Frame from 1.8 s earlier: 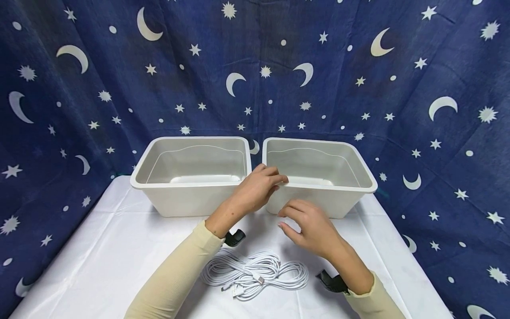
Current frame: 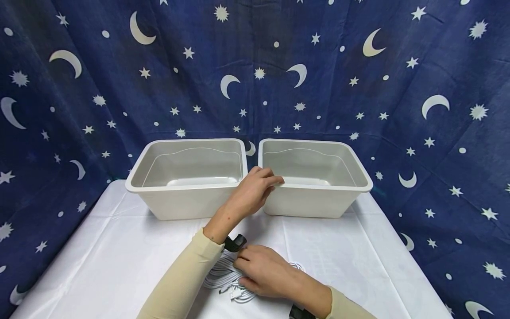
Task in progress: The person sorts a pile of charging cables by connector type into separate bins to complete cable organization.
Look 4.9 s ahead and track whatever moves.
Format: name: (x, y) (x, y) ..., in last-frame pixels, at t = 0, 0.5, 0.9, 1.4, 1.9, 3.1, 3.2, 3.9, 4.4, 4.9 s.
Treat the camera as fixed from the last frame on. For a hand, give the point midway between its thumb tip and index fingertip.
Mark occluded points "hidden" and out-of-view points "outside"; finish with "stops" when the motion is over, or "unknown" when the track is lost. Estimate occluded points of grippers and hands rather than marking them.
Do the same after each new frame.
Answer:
coiled white charging cable: (233, 276) (234, 275) (234, 274) (235, 274) (237, 274) (248, 270) (251, 268) (261, 260) (271, 252) (286, 238)
right hand: (241, 276) (242, 277) (243, 276) (246, 273) (249, 271) (259, 267) (262, 265) (275, 256) (284, 248) (298, 234)

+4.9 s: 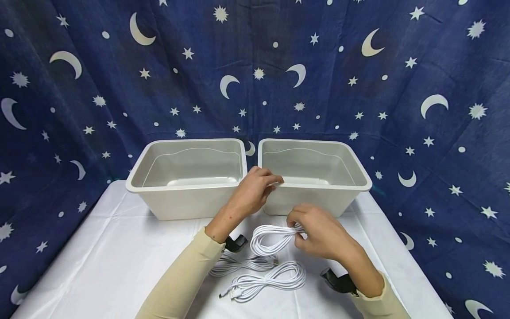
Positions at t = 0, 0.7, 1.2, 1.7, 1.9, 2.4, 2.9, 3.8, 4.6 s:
coiled white charging cable: (285, 237) (301, 208) (307, 190) (312, 177) (314, 175) (314, 175) hidden hidden hidden
right hand: (298, 234) (316, 207) (322, 191) (328, 179) (328, 177) (326, 176) (325, 177) (314, 189) (293, 203)

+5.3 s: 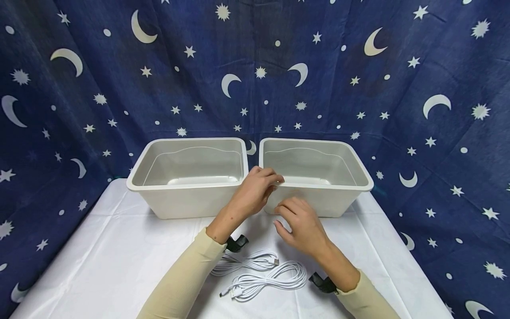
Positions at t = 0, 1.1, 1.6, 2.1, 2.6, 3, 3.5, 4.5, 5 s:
coiled white charging cable: (244, 263) (244, 263) (244, 263) (238, 264) (238, 265) (240, 264) (244, 264) (266, 242) (278, 236)
right hand: (277, 219) (251, 253) (245, 265) (243, 266) (246, 265) (251, 262) (254, 259) (271, 245) (282, 236)

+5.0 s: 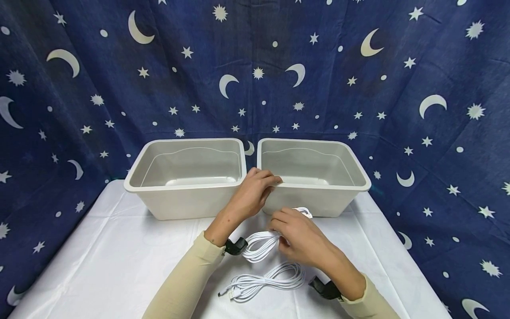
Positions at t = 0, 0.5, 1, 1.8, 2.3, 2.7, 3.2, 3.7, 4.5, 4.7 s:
coiled white charging cable: (276, 236) (287, 228) (296, 217) (313, 190) (316, 182) (313, 180) hidden hidden hidden hidden
right hand: (280, 236) (292, 228) (301, 217) (316, 190) (321, 182) (326, 181) (321, 186) (313, 195) (291, 217) (285, 225)

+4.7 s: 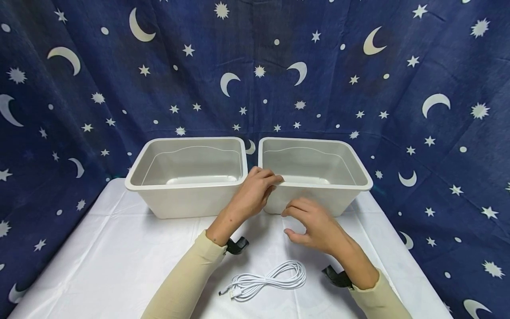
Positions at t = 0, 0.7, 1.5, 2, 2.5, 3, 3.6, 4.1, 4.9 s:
coiled white charging cable: (265, 280) (265, 280) (265, 280) (265, 281) (265, 281) (267, 278) (275, 266) (284, 254) (298, 231)
right hand: (286, 225) (272, 250) (265, 280) (265, 287) (267, 284) (270, 280) (279, 268) (286, 254) (297, 231)

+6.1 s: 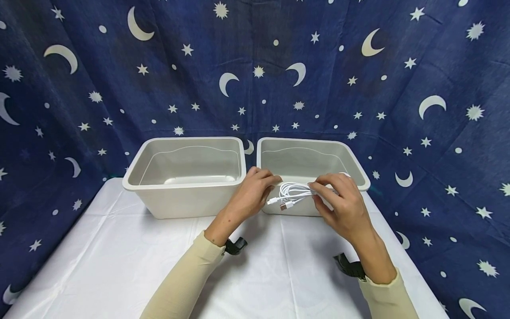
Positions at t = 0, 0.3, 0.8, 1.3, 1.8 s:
coiled white charging cable: (312, 190) (315, 183) stops
right hand: (314, 191) (318, 185) (322, 178) stops

